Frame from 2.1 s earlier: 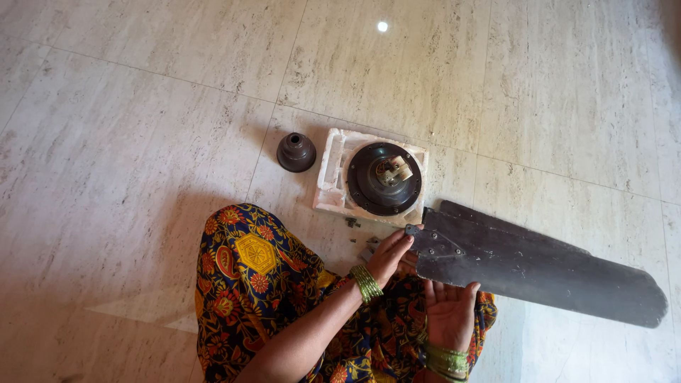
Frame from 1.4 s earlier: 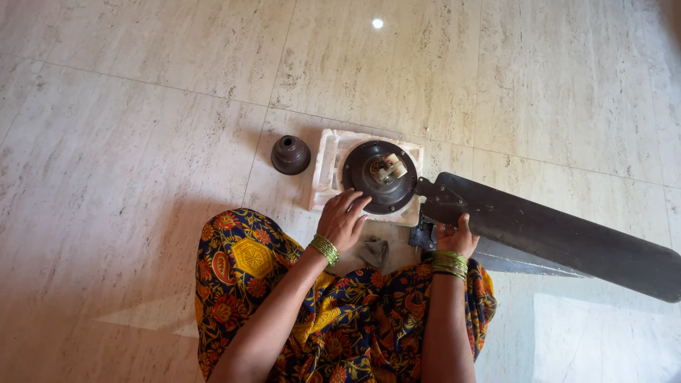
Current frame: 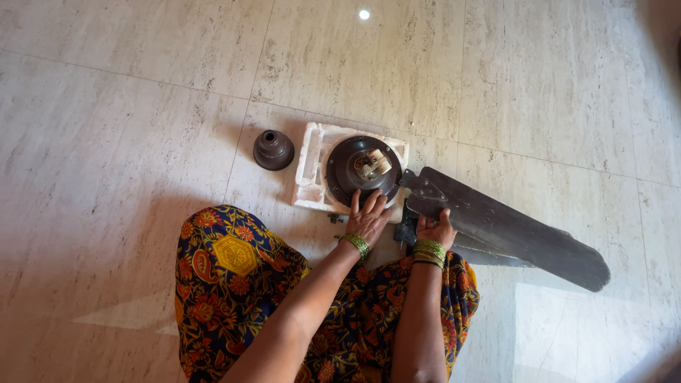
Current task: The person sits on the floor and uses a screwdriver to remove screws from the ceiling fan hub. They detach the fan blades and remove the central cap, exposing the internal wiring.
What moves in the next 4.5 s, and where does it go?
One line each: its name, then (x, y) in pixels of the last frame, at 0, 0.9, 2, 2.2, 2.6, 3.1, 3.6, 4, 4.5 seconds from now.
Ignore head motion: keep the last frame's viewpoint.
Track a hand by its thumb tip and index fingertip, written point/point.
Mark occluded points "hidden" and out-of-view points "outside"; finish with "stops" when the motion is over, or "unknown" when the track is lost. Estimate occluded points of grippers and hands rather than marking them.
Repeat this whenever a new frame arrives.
dark fan blade: (505, 228) (502, 239) (473, 239) (473, 239) (473, 239) (473, 239) (480, 244) (482, 243) (501, 256)
left hand: (379, 215)/(393, 208) (322, 226)/(320, 215) (330, 232)/(336, 222) (341, 233)/(340, 222) (348, 232)/(343, 229) (396, 219)/(393, 216) (396, 224)/(404, 198) (402, 230)/(402, 199) (402, 230)/(403, 194)
right hand: (448, 211)/(447, 216) (443, 220)/(437, 221) (344, 240)/(346, 237) (357, 237)/(360, 235) (412, 224)/(411, 220) (437, 216)/(437, 210) (437, 183)/(429, 181) (432, 183)/(424, 181) (432, 191)/(425, 188)

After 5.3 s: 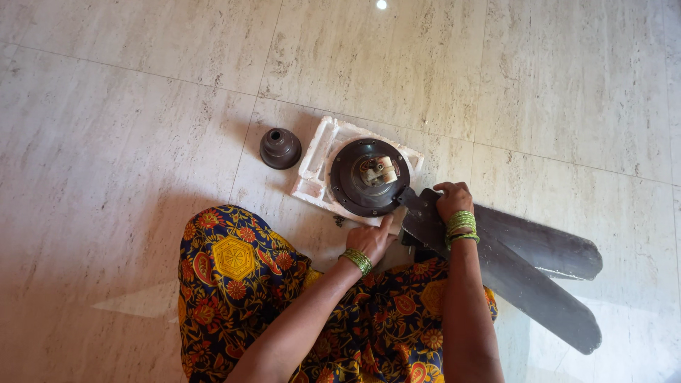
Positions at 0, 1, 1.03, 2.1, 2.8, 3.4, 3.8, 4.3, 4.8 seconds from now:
dark fan blade: (503, 271) (507, 308) (507, 308) (514, 300) (510, 282) stops
left hand: (393, 238)/(386, 217) (405, 264)/(408, 218) (403, 260)/(409, 216) (391, 242)/(409, 213) (401, 242)/(409, 207) (394, 231)/(411, 207) (391, 235)/(406, 211) stops
right hand: (446, 191)/(436, 188) (440, 214)/(435, 206) (440, 213)/(436, 205) (445, 204)/(439, 198) (440, 200)/(433, 194) (407, 201)/(407, 195) stops

